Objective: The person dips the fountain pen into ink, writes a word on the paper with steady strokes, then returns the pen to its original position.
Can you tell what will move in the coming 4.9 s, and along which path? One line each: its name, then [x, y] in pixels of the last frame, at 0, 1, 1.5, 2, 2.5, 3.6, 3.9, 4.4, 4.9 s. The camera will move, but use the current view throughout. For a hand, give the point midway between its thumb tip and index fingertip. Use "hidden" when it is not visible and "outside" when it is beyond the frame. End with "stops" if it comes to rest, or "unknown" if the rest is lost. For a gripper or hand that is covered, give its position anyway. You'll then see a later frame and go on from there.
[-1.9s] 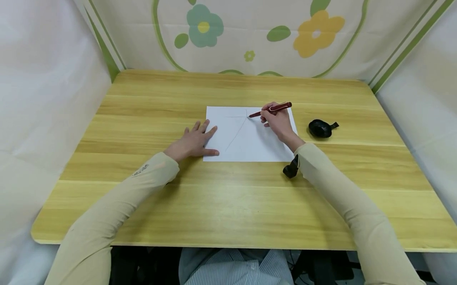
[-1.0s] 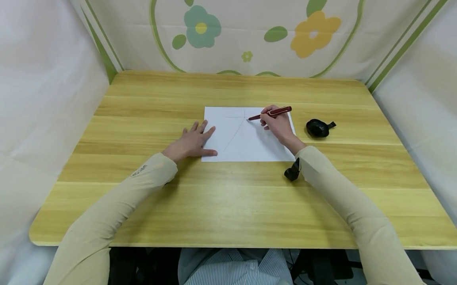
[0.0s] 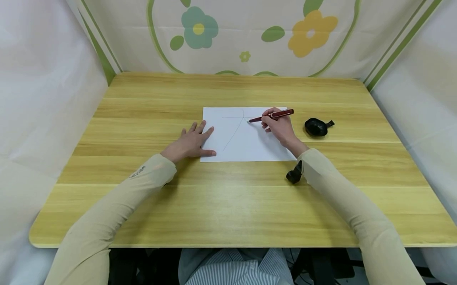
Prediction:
dark red fountain pen: [271, 116] [276, 120] [279, 122] [281, 123] [283, 125] [291, 130] [294, 132] [298, 134] [302, 136]
right hand: [263, 116] [267, 120] [271, 121] [272, 123] [275, 124] [283, 129] [285, 130] [289, 133] [292, 135]

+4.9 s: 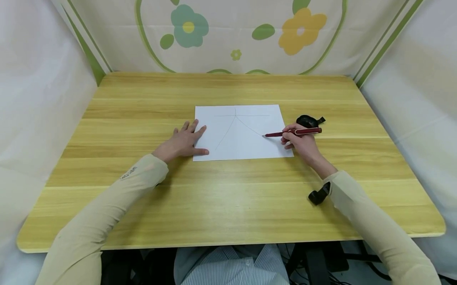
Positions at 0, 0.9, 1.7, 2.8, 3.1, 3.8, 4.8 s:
dark red fountain pen: [293, 133] [300, 136] [303, 138] [311, 142] [313, 143] [318, 144] [326, 138]
right hand: [284, 132] [291, 135] [295, 137] [302, 139] [304, 141] [308, 143] [316, 136]

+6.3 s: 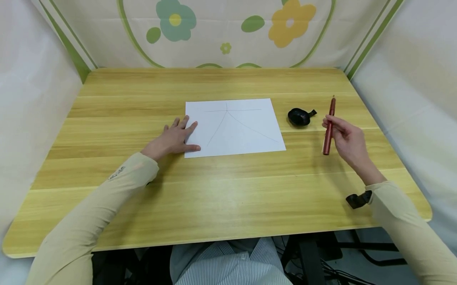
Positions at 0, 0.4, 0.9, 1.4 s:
dark red fountain pen: [330, 126] [339, 122] [328, 127] [322, 127]

